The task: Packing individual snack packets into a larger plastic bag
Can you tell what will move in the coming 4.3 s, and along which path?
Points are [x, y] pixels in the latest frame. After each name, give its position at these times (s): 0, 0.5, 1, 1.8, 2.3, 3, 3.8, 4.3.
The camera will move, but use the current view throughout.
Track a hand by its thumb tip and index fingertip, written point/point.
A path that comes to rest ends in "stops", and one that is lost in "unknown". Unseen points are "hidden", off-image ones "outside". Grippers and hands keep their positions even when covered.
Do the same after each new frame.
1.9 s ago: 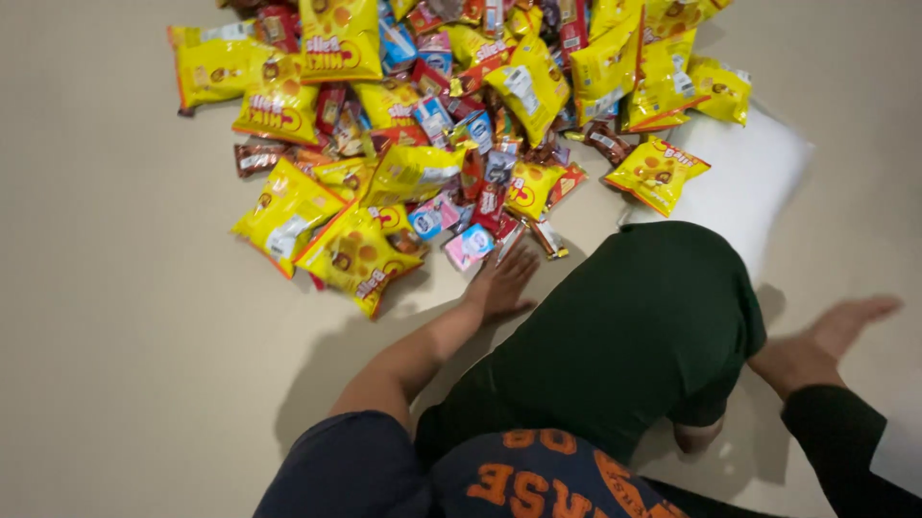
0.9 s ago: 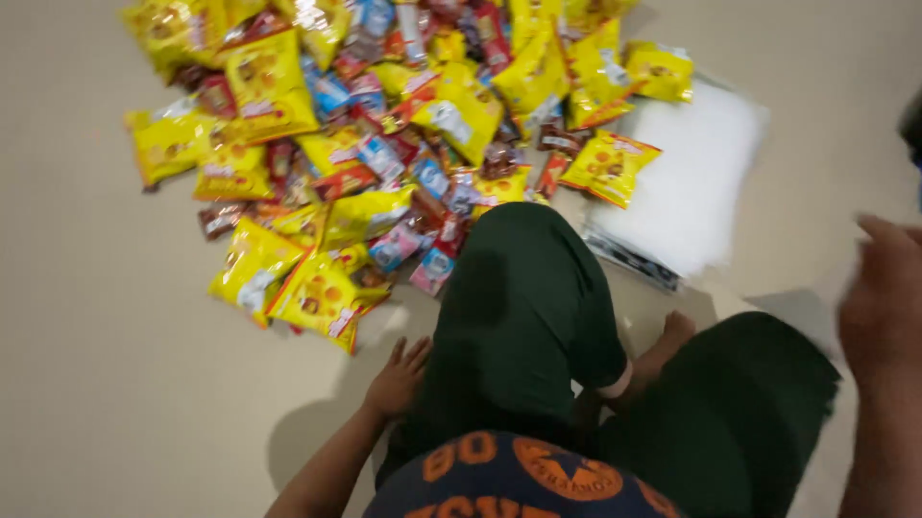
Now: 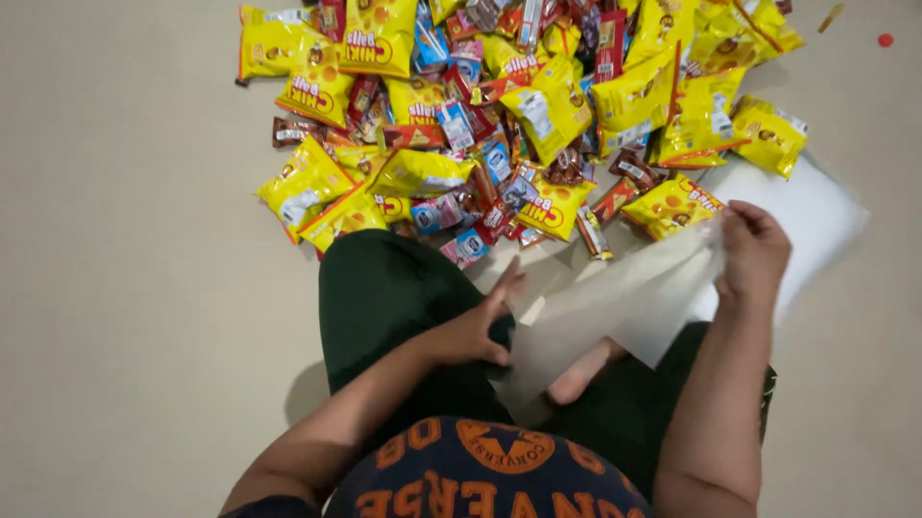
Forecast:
clear plastic bag: [619, 305] [594, 313] [557, 309] [558, 290] [580, 309] [591, 274] [573, 290] [600, 270]
blue and pink milk carton: [465, 249] [465, 249] [465, 249] [653, 251] [643, 297] [597, 281] [566, 282] [583, 284]
left hand: [508, 357]/[513, 259] [542, 357]/[544, 340] [518, 351]/[522, 329] [564, 329]/[553, 318] [559, 307]/[556, 333] [564, 288]/[556, 286] [556, 270]/[560, 244] [579, 250]/[591, 220]
right hand: [727, 211]/[732, 204] [668, 248]/[670, 247] [492, 249]/[483, 232] [684, 260]/[634, 237] [651, 291]/[628, 281] [585, 275]/[592, 273] [570, 277]/[588, 270] [643, 289]/[638, 260]

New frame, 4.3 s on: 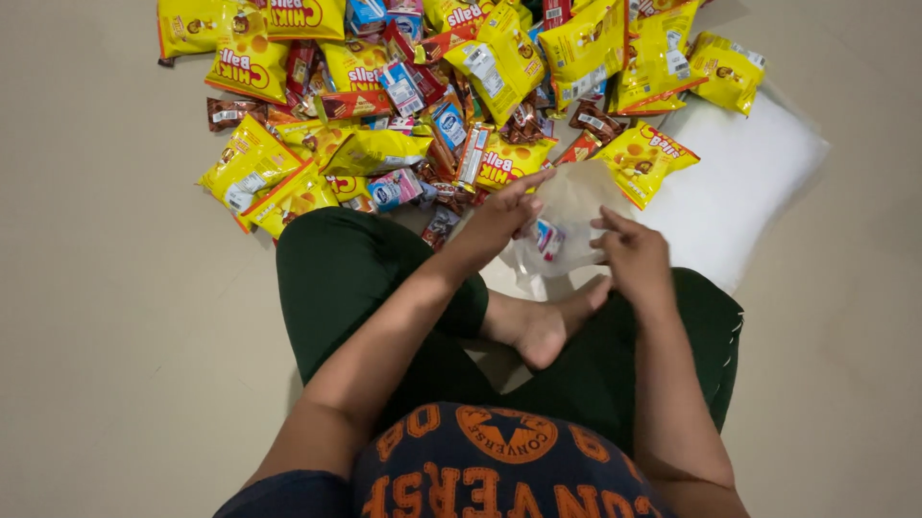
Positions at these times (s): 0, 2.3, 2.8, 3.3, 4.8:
clear plastic bag: [562, 223] [558, 225] [543, 245] [550, 248] [566, 271]
yellow Chiki Balls packet: [644, 161] [644, 161] [644, 161] [644, 161] [786, 162]
left hand: [536, 204]/[547, 172] [519, 186]/[527, 151] [558, 267]/[551, 217] [481, 264]/[489, 256] [517, 247]/[547, 192]

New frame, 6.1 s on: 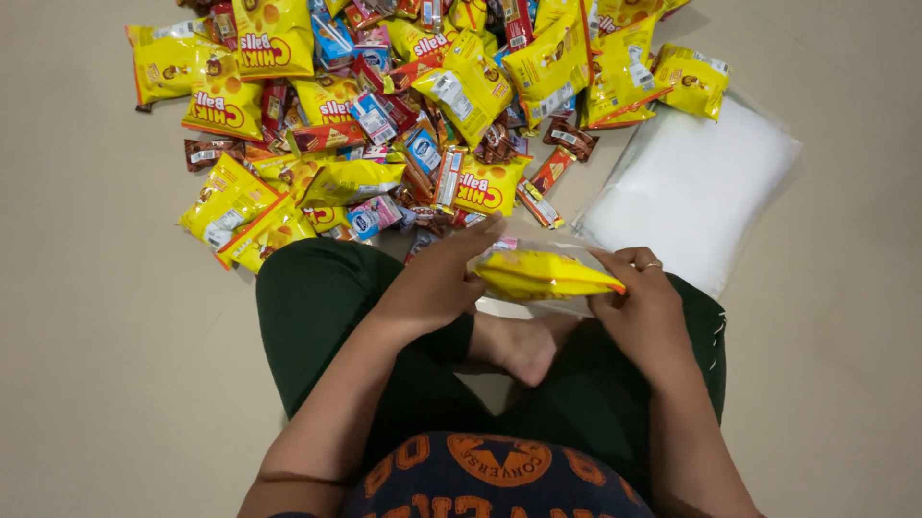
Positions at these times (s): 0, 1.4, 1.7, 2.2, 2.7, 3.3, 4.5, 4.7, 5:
clear plastic bag: [545, 273] [524, 287] [532, 282] [528, 292] [531, 278] [527, 267] [519, 284] [503, 280] [509, 274]
yellow Chiki Balls packet: [545, 275] [504, 260] [505, 260] [498, 264] [501, 263] [503, 253] [486, 268] [494, 275] [493, 273]
orange-red wafer bar: [552, 168] [552, 185] [630, 195] [510, 248] hidden hidden hidden hidden hidden
brown chocolate snack packet: [571, 138] [571, 138] [571, 138] [571, 138] [571, 138] [562, 133] [507, 269] [488, 244] [489, 236]
left hand: [474, 281]/[505, 232] [474, 284]/[493, 223] [477, 276]/[494, 214] [470, 283]/[488, 218] [469, 281]/[486, 219] [474, 284]/[495, 224] [463, 288]/[480, 219] [461, 288]/[480, 220] [462, 289]/[481, 230]
right hand: [589, 293]/[589, 255] [557, 188]/[558, 177] [648, 192]/[672, 185] [539, 274]/[534, 252] [629, 205]/[628, 195] [566, 161]/[576, 130] [541, 281]/[530, 267] [510, 264]/[506, 235] [566, 264]/[545, 251]

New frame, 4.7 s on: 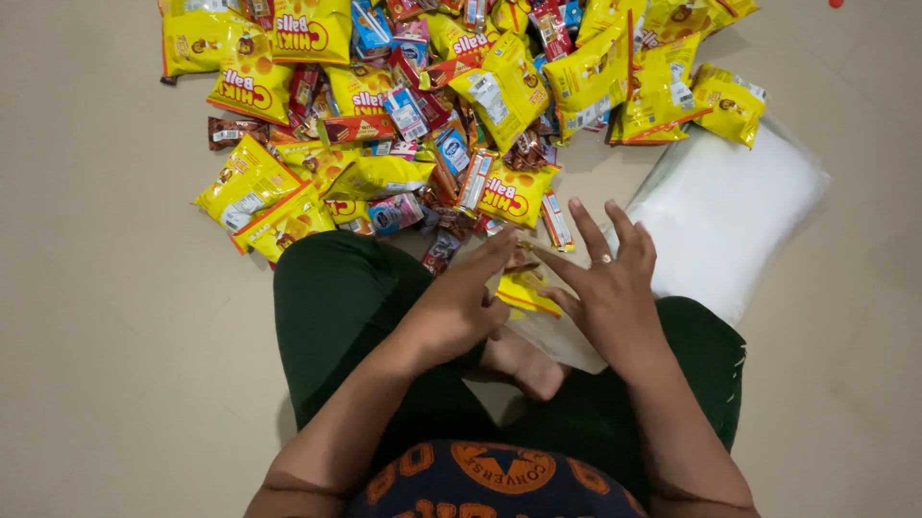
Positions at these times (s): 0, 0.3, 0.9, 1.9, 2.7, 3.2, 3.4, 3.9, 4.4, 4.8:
clear plastic bag: [536, 299] [541, 292] [550, 298] [552, 293] [563, 308] [554, 306] [553, 314] [540, 326] [550, 307] [547, 308]
yellow Chiki Balls packet: [524, 292] [521, 288] [522, 283] [531, 279] [539, 298] [537, 301] [536, 305] [530, 310] [526, 297] [518, 306]
brown chocolate snack packet: [523, 260] [525, 253] [526, 248] hidden [545, 259] [542, 263] hidden hidden hidden hidden
red Good Time cookie packet: hidden hidden hidden hidden [696, 243] [561, 311] [554, 293] [553, 290] [552, 288] [547, 301]
left hand: [491, 303]/[516, 235] [495, 305]/[518, 245] [492, 308]/[516, 241] [496, 313]/[528, 247] [522, 310]/[548, 250] [516, 312]/[537, 252] [510, 318]/[531, 254] [490, 366]/[534, 306] [485, 330]/[523, 265] [474, 334]/[510, 276]
right hand: [542, 283]/[542, 252] [598, 286]/[577, 271] [626, 236]/[621, 234] [535, 149]/[546, 155] [751, 263]/[759, 246] [580, 319]/[585, 317] [593, 334]/[587, 313] [602, 341]/[590, 303] [622, 315]/[604, 296] [617, 326]/[600, 302]

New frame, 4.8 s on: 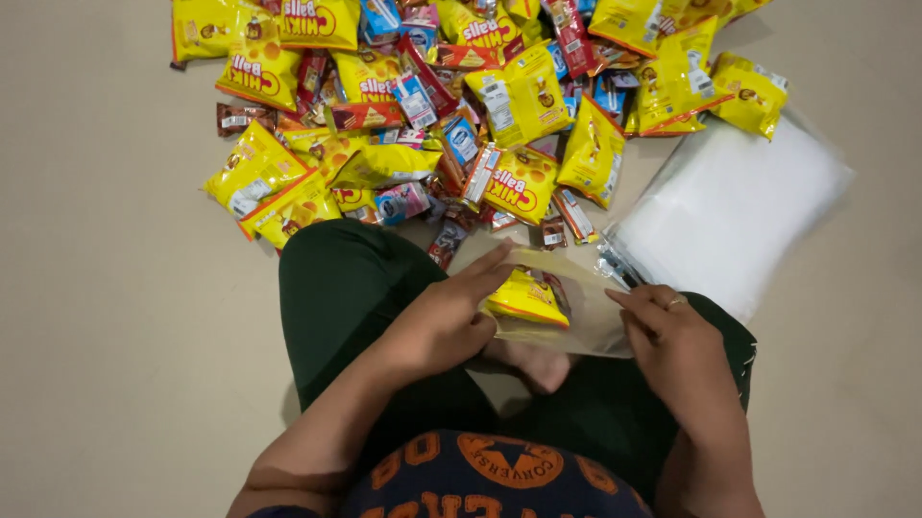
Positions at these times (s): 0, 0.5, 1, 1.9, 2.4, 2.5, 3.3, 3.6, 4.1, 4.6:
clear plastic bag: [555, 299] [544, 307] [545, 251] [559, 255] [559, 278] [557, 277] [552, 228] [538, 213] [562, 256] [557, 290]
yellow Chiki Balls packet: [526, 296] [533, 305] [520, 271] [522, 264] [527, 277] [526, 274] [524, 262] [522, 258] [526, 266] [515, 285]
red Good Time cookie packet: [555, 292] [553, 291] [551, 278] [547, 251] [552, 266] [550, 262] hidden hidden [550, 254] hidden
small pink candy: hidden hidden hidden [609, 164] [596, 280] [582, 273] hidden hidden hidden hidden
small pink candy: hidden hidden hidden hidden hidden hidden hidden hidden [583, 180] [513, 273]
left hand: [480, 323]/[518, 266] [491, 327]/[523, 271] [478, 290]/[511, 241] [493, 287]/[513, 228] [498, 301]/[520, 243] [495, 299]/[519, 240] [477, 294]/[509, 236] [475, 294]/[510, 235] [490, 294]/[517, 229] [503, 303]/[513, 236]
right hand: [627, 320]/[609, 294] [630, 331]/[607, 295] [558, 162]/[548, 154] [593, 161]/[609, 151] [596, 289]/[609, 267] [583, 290]/[588, 279] [540, 154]/[540, 152] [536, 143]/[535, 146] [594, 176]/[596, 181] [540, 291]/[531, 255]

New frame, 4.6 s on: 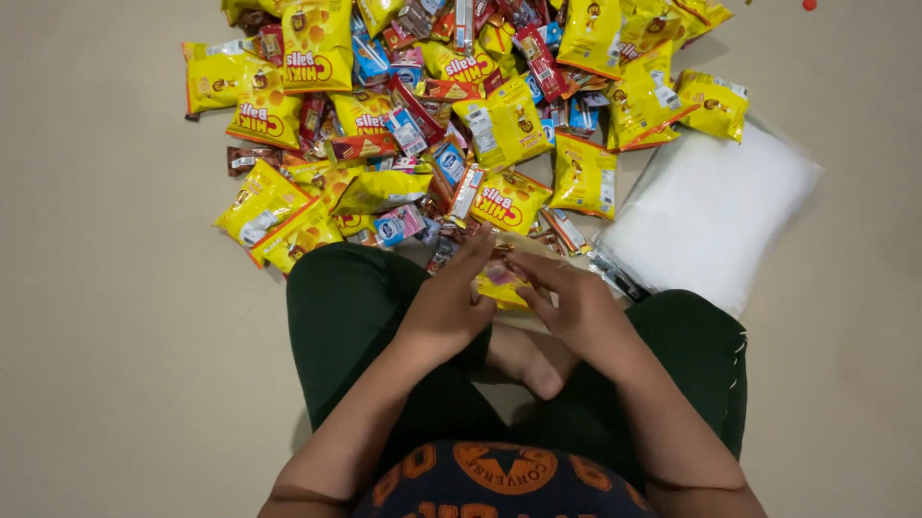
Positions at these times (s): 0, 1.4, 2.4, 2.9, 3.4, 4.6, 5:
clear plastic bag: [533, 276] [735, 230] outside outside outside hidden hidden
blue and pink milk carton: hidden [601, 256] [901, 514] outside hidden hidden hidden
yellow Chiki Balls packet: [503, 285] [684, 226] outside outside outside hidden hidden
left hand: [492, 301]/[498, 239] [471, 246]/[468, 228] [538, 316]/[540, 305] [530, 312]/[533, 300] [535, 325]/[537, 322] [551, 350]/[558, 324] [553, 354]/[557, 327]
right hand: [524, 285]/[513, 254] [790, 264]/[762, 268] outside outside outside [647, 231]/[657, 231] [671, 234]/[666, 235]

